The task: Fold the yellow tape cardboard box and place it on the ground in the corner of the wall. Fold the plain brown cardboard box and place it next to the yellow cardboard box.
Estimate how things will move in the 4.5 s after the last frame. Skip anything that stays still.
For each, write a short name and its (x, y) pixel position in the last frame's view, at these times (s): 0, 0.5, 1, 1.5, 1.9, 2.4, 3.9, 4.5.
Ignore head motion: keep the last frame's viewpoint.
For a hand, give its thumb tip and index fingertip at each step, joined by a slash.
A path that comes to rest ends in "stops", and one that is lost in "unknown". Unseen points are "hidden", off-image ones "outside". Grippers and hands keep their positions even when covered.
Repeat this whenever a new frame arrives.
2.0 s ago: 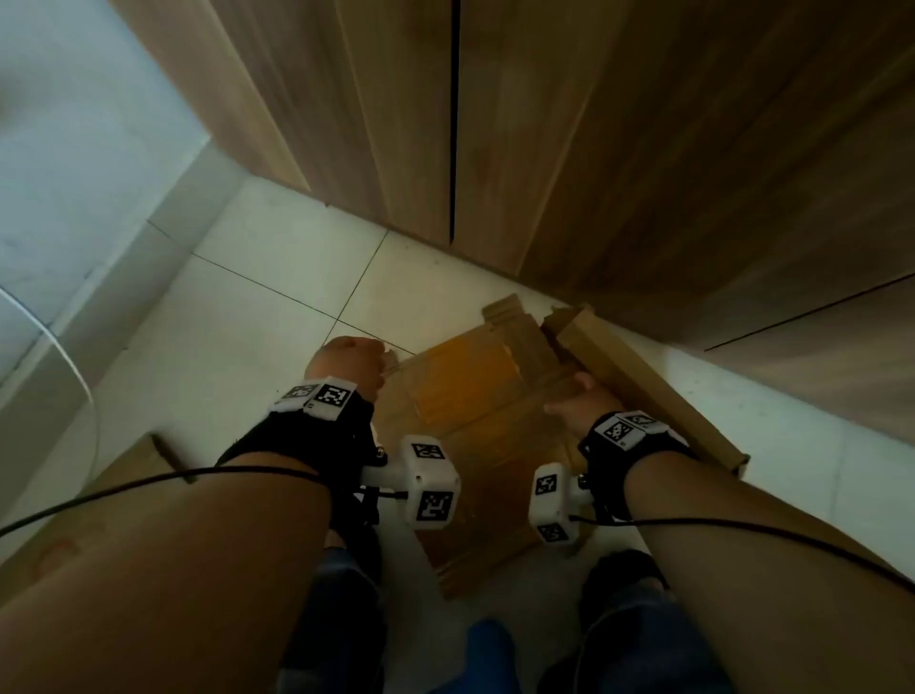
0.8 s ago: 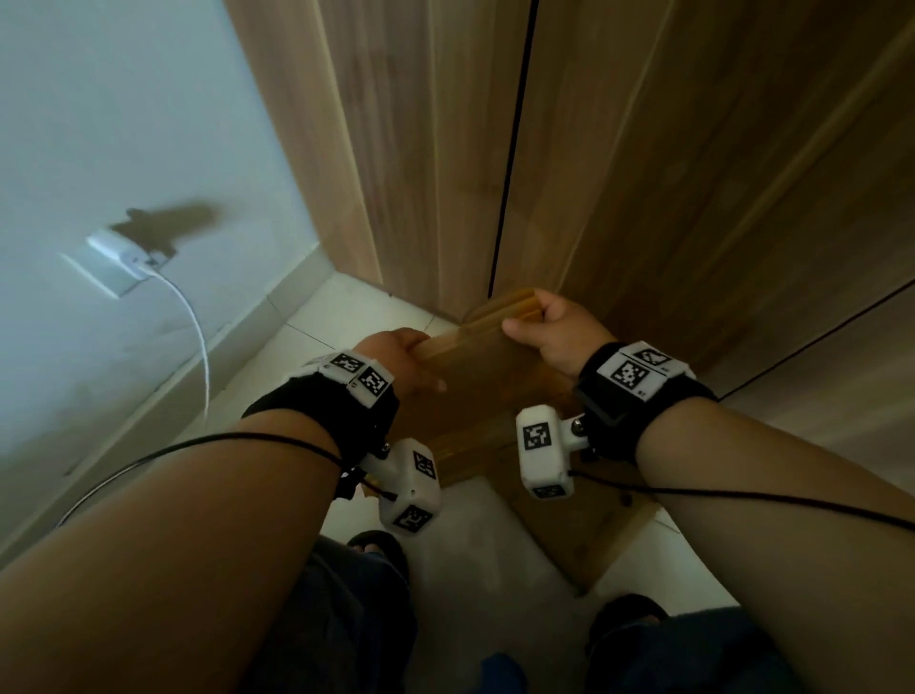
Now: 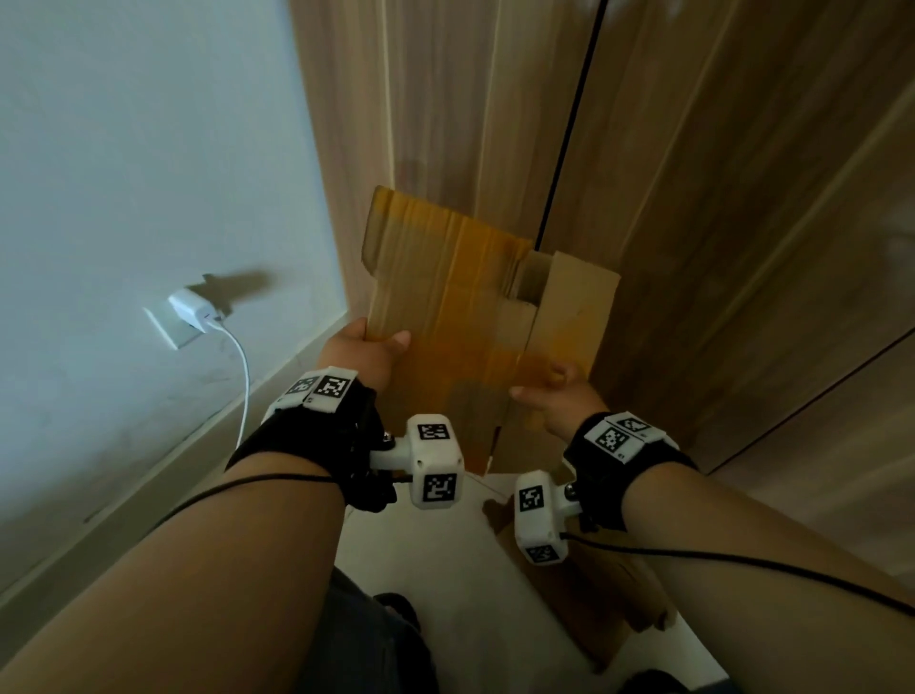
yellow tape cardboard box: (479, 336) (463, 334) (440, 331) (388, 300) (375, 324) (346, 347) (359, 372) (359, 372)
plain brown cardboard box: (589, 587) (589, 587) (589, 587) (589, 587) (589, 587) (589, 587) (589, 587) (518, 492)
left hand: (406, 325)/(388, 326) (384, 316)/(365, 314) (373, 329)/(361, 331) (367, 304)/(386, 322) (351, 331)/(359, 331) (307, 355)/(318, 363) (357, 427)/(362, 418) (442, 430)/(445, 424)
right hand: (511, 388)/(550, 362) (533, 374)/(591, 361) (493, 370)/(505, 349) (409, 366)/(410, 339) (386, 376)/(398, 344) (409, 385)/(410, 396) (462, 420)/(467, 410) (525, 476)/(537, 465)

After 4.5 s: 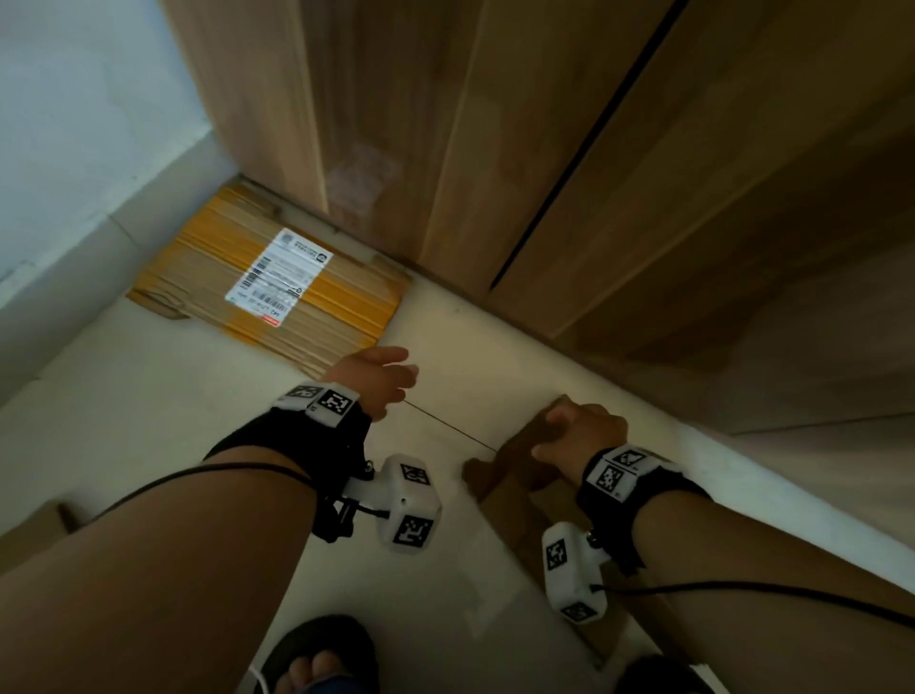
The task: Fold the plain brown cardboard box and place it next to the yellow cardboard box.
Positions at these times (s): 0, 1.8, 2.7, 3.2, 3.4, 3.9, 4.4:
plain brown cardboard box: (540, 501) (268, 544) (387, 418) (413, 401) (401, 406) (415, 380) (415, 378)
left hand: (403, 374)/(406, 356) (314, 344)/(322, 317) (339, 276)/(369, 274) (415, 282)/(388, 259) (413, 284)/(379, 246) (413, 290)/(397, 270) (401, 286)/(390, 268)
right hand: (535, 445)/(548, 419) (440, 319)/(447, 323) (496, 364)/(494, 354) (481, 332)/(483, 319) (483, 312)/(488, 297) (493, 302)/(495, 281) (487, 295)/(491, 280)

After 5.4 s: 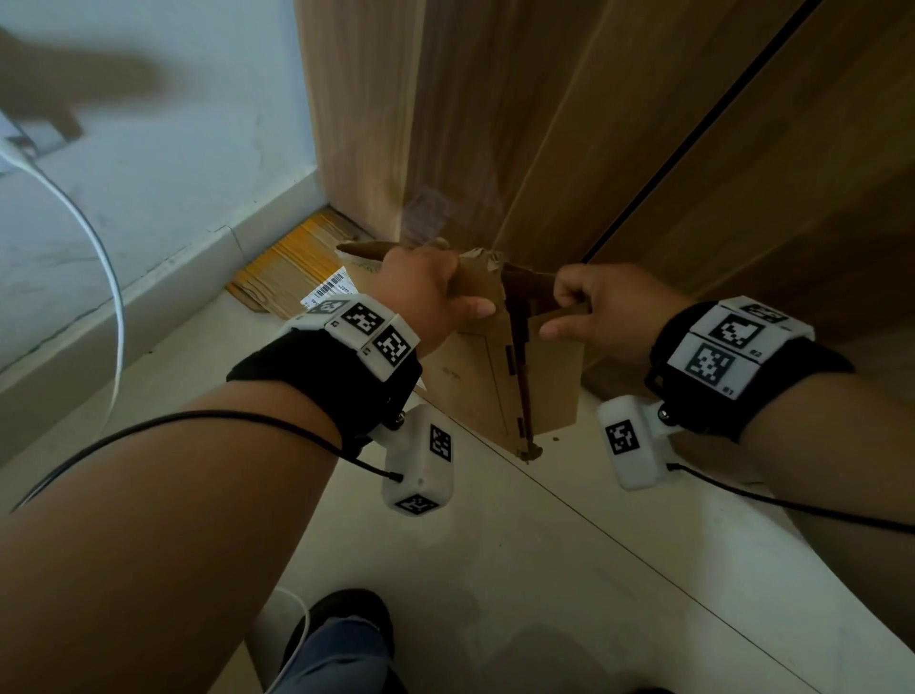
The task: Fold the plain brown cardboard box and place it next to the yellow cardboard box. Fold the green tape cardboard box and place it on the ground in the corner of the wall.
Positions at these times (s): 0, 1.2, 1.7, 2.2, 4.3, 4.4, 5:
plain brown cardboard box: (486, 346) (470, 332) (463, 325) (428, 310) (365, 286) stops
left hand: (492, 297)/(458, 288) (492, 279)/(459, 275) (477, 256)/(446, 263) (349, 306)/(292, 310) unknown
right hand: (538, 330)/(570, 314) (520, 311)/(529, 253) (478, 341)/(507, 262) (473, 280)/(511, 241) (409, 337)/(443, 292) (404, 344)/(433, 304) (293, 463)/(310, 425)

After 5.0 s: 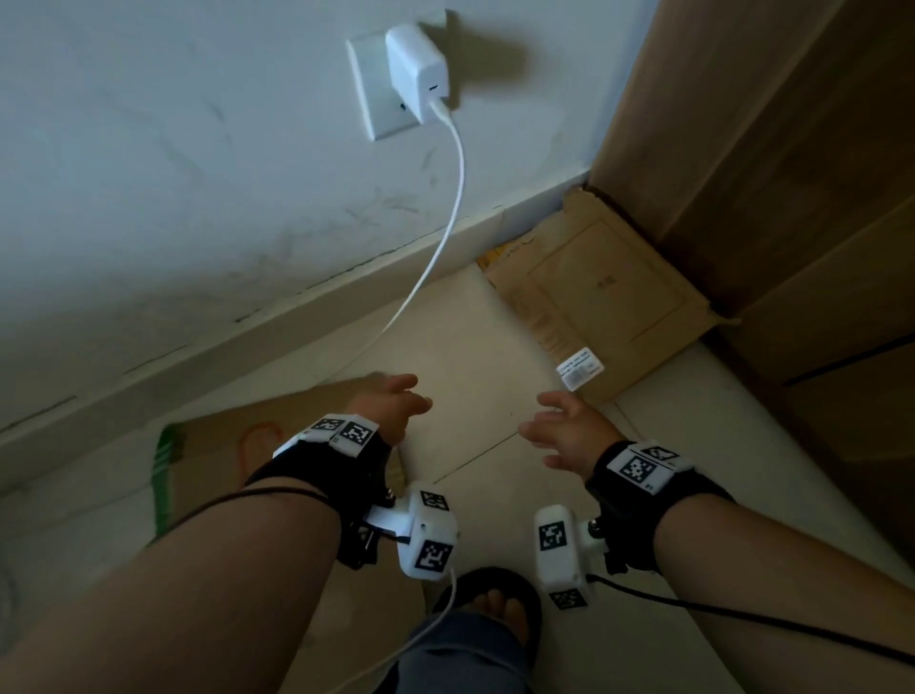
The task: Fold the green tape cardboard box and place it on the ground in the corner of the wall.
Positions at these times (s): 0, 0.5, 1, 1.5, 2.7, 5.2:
green tape cardboard box: (272, 472) (272, 472) (250, 511) (227, 478) hidden hidden
left hand: (427, 400)/(415, 378) (291, 467)/(281, 452) (212, 496)/(169, 492) (216, 497)/(173, 490) (216, 319)/(225, 314) (766, 177)/(747, 197)
right hand: (515, 428)/(529, 401) (418, 463)/(426, 440) (409, 484)/(414, 447) (371, 475)/(400, 434) (628, 390)/(609, 362) outside

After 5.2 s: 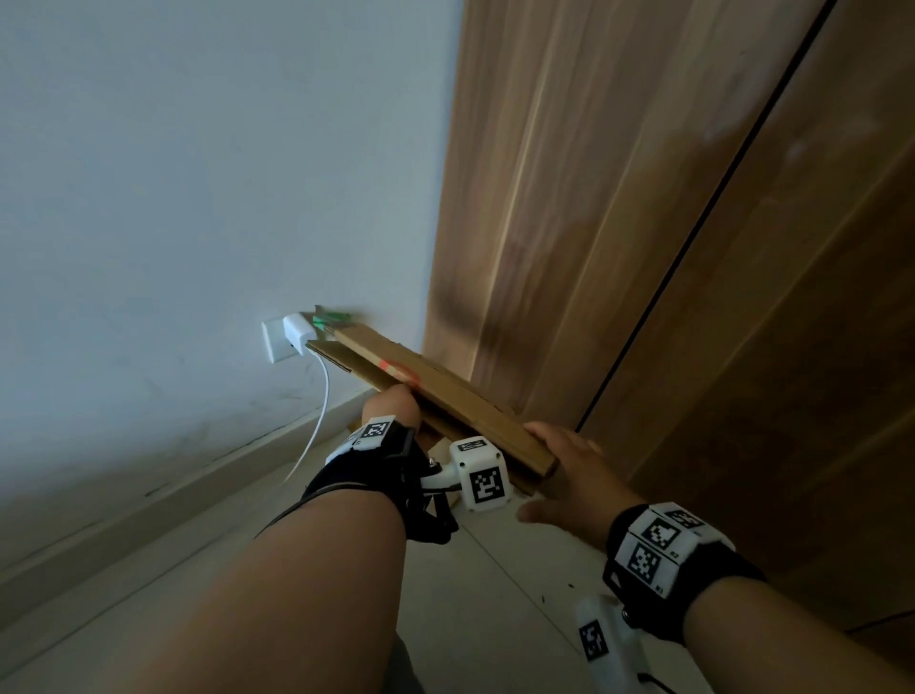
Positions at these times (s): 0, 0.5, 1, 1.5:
green tape cardboard box: (436, 398) (448, 409) (433, 424) (430, 426)
left hand: (416, 387)/(425, 390) (410, 400)/(409, 409) (394, 466)/(392, 476) (423, 488)/(411, 484)
right hand: (513, 508)/(517, 428) (518, 443)/(513, 441) (487, 443)/(483, 449) (484, 448)/(491, 447)

